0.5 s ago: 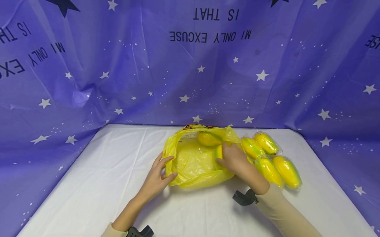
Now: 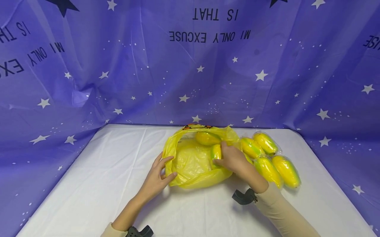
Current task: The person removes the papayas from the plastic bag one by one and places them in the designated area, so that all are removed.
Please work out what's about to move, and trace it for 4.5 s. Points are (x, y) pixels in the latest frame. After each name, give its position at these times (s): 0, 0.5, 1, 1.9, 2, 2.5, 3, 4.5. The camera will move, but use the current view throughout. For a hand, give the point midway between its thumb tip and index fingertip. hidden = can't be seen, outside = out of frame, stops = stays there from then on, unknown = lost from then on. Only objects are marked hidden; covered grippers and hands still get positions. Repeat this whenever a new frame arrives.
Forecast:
plastic-wrapped yellow-green papaya: (217, 155) (215, 158) (210, 161) (208, 150) (210, 150) (215, 150) (222, 152) (256, 150)
right hand: (217, 155) (214, 158) (208, 158) (211, 147) (212, 146) (217, 147) (224, 149) (261, 146)

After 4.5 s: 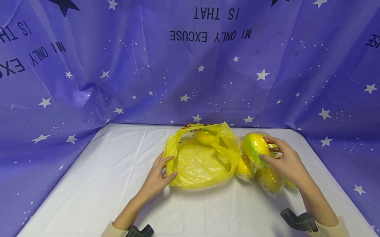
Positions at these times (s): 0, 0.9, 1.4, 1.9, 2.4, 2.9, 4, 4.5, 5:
plastic-wrapped yellow-green papaya: (257, 150) (279, 149) (287, 145) (293, 146) (295, 146) (296, 148) (292, 153) stops
right hand: (262, 146) (284, 144) (294, 140) (301, 141) (304, 142) (305, 143) (301, 148) (300, 147) (304, 147)

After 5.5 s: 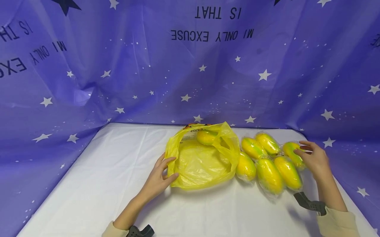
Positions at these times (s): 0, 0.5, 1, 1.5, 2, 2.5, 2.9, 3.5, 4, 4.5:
right hand: (297, 145) (272, 140) (248, 137) (223, 135) (211, 132) (209, 135) (208, 136) stops

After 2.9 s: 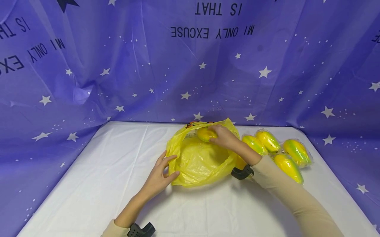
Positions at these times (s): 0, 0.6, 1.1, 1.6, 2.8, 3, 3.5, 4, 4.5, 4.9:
plastic-wrapped yellow-green papaya: (208, 134) (207, 134) (206, 135) (206, 134) (200, 142) (198, 144) (195, 146) (199, 143) (205, 141) (212, 140)
right hand: (208, 134) (207, 135) (208, 135) (207, 137) (202, 142) (200, 144) (196, 146) (201, 142) (207, 140) (214, 139)

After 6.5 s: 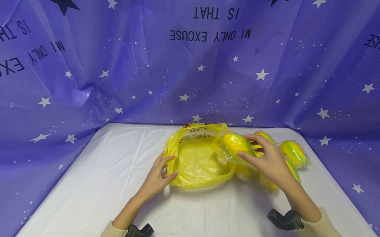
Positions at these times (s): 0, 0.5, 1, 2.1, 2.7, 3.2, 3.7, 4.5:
plastic-wrapped yellow-green papaya: (237, 148) (250, 152) (265, 155) (294, 158) (304, 160) (306, 163) (307, 165) (310, 170)
right hand: (240, 145) (253, 149) (271, 151) (301, 153) (312, 155) (316, 157) (318, 159) (318, 166)

